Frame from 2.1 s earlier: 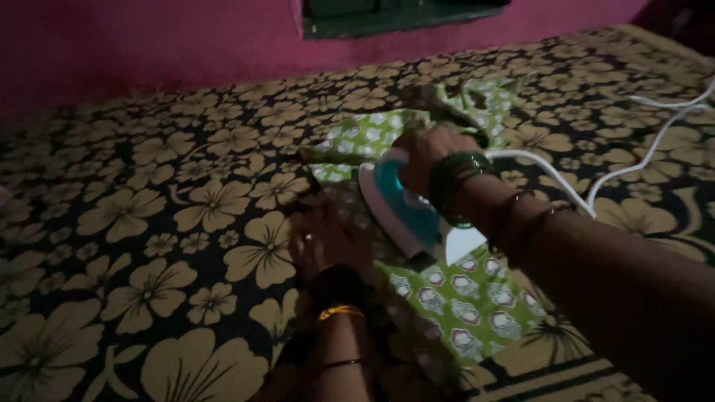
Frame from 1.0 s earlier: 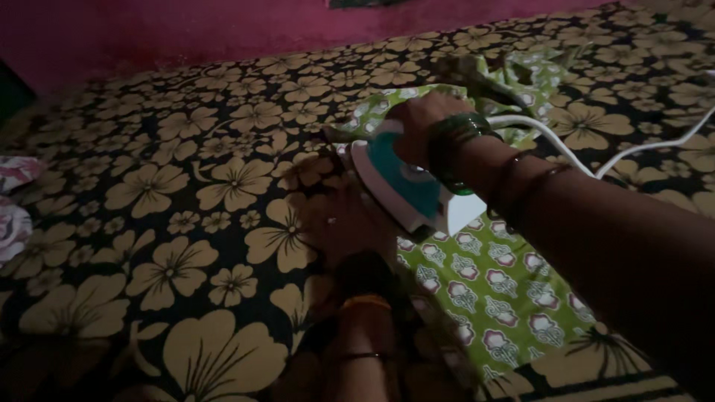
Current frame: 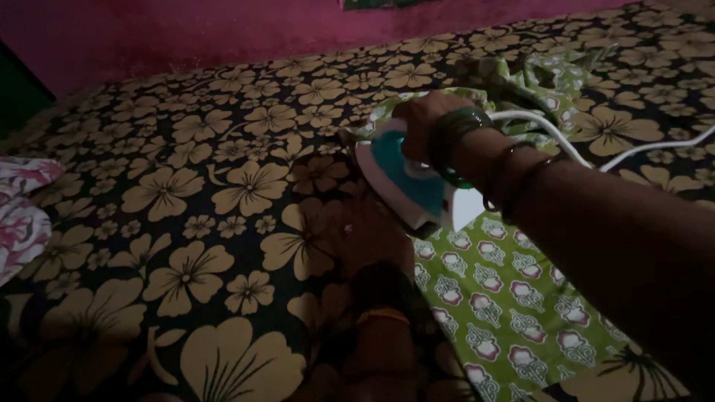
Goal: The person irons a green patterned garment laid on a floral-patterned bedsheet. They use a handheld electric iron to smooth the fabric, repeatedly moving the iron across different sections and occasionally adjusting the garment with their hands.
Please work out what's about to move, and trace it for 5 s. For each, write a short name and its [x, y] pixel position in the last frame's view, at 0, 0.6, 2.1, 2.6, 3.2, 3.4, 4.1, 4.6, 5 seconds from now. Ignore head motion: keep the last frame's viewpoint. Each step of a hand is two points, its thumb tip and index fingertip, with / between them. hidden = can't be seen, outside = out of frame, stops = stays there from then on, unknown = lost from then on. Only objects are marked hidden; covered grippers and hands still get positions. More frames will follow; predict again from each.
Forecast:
white and teal electric iron: [414, 181] [472, 244] [512, 337] [498, 312] [512, 300] [518, 301] [558, 293] [562, 287] [583, 296]
left hand: [388, 218]/[369, 195] [393, 239]/[361, 202] [397, 256]/[362, 219] [389, 246]/[360, 221] [405, 253]/[362, 225] [407, 253]/[361, 229] [437, 256]/[416, 218] [427, 252]/[408, 220] [435, 255]/[418, 218]
right hand: [417, 150]/[403, 123] [463, 217]/[438, 176] [518, 274]/[495, 237] [503, 244]/[504, 226] [493, 238]/[499, 206] [506, 240]/[496, 208] [560, 230]/[547, 211] [561, 228]/[543, 187] [584, 232]/[573, 214]

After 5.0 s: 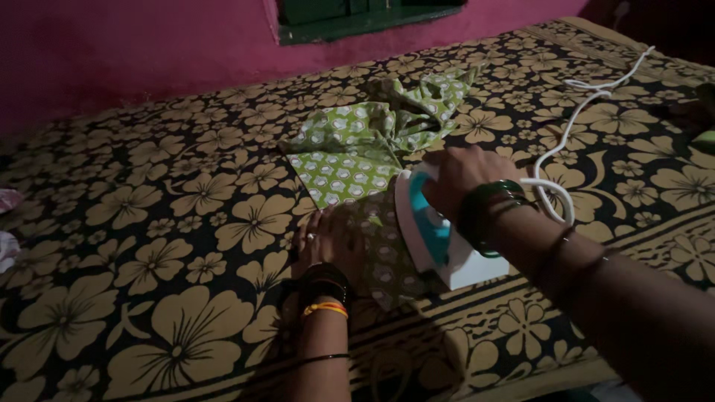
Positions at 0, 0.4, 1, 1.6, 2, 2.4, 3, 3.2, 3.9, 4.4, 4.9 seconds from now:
white and teal electric iron: [444, 228] [449, 236] [428, 207] [400, 184] [396, 183] [384, 182] [372, 183] [375, 189] [354, 185] [352, 184] [359, 191]
left hand: [359, 230]/[345, 205] [358, 232]/[340, 208] [328, 242]/[321, 218] [321, 228]/[316, 219] [326, 235]/[312, 219] [318, 225]/[306, 199] [334, 228]/[314, 204] [332, 234]/[316, 216] [333, 221]/[312, 204] [334, 220]/[310, 199] [328, 217]/[302, 188]
right hand: [433, 183]/[432, 175] [439, 192]/[436, 186] [416, 169]/[407, 152] [381, 154]/[376, 136] [379, 151]/[376, 136] [365, 153]/[372, 141] [352, 155]/[359, 147] [355, 165]/[355, 150] [337, 156]/[340, 143] [334, 152]/[335, 140] [339, 168]/[336, 151]

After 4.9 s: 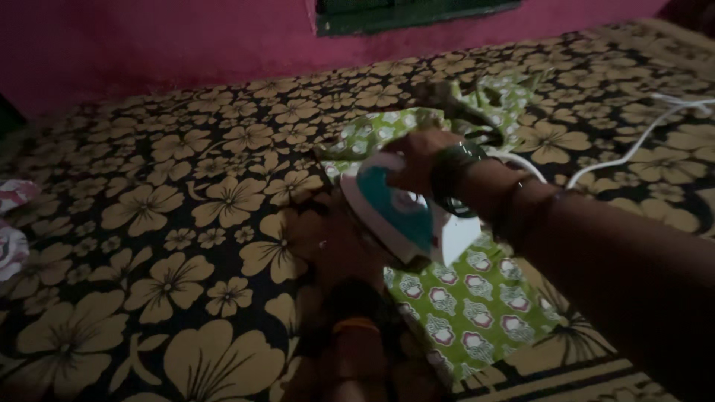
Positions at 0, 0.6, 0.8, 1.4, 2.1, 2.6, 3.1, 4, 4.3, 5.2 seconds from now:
white and teal electric iron: [407, 211] [391, 199] [381, 194] [438, 284] [467, 313] [478, 309] [466, 271] [485, 263] [472, 235] [459, 196]
left hand: [362, 233]/[334, 197] [365, 241]/[330, 204] [364, 240]/[329, 201] [350, 239]/[323, 200] [355, 236]/[326, 208] [366, 248]/[344, 215] [381, 255]/[352, 229] [382, 250]/[350, 223] [382, 252]/[349, 221] [360, 221]/[335, 214]
right hand: [386, 182]/[381, 160] [369, 169]/[366, 148] [362, 163]/[363, 144] [419, 242]/[405, 213] [444, 279]/[433, 245] [472, 252]/[467, 245] [463, 222]/[458, 209] [481, 216]/[478, 199] [472, 189]/[469, 174] [448, 159]/[454, 139]

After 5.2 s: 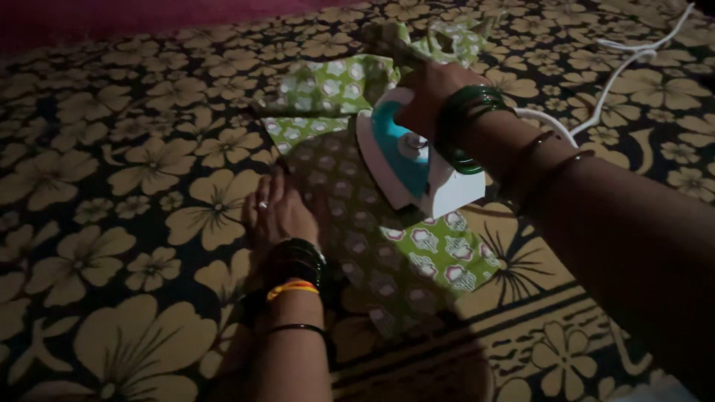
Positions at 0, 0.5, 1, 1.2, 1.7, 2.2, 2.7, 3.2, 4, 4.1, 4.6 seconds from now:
white and teal electric iron: [414, 157] [440, 194] [420, 176] [400, 156] [437, 201] [464, 228] [443, 210] [364, 157] [404, 139] [405, 138] [303, 135]
left hand: [314, 191]/[288, 185] [299, 193]/[287, 169] [302, 203]/[288, 173] [300, 207]/[291, 176] [298, 206]/[289, 181] [304, 206]/[298, 181] [293, 210]/[296, 183] [307, 210]/[290, 187] [301, 206]/[293, 182] [298, 213]/[296, 185] [304, 207]/[289, 189]
right hand: [401, 117]/[408, 95] [422, 150]/[420, 121] [401, 137]/[402, 113] [380, 122]/[384, 94] [418, 163]/[412, 127] [445, 180]/[434, 155] [427, 168]/[417, 135] [340, 131]/[323, 106] [386, 113]/[378, 90] [387, 116]/[377, 89] [266, 113]/[301, 92]

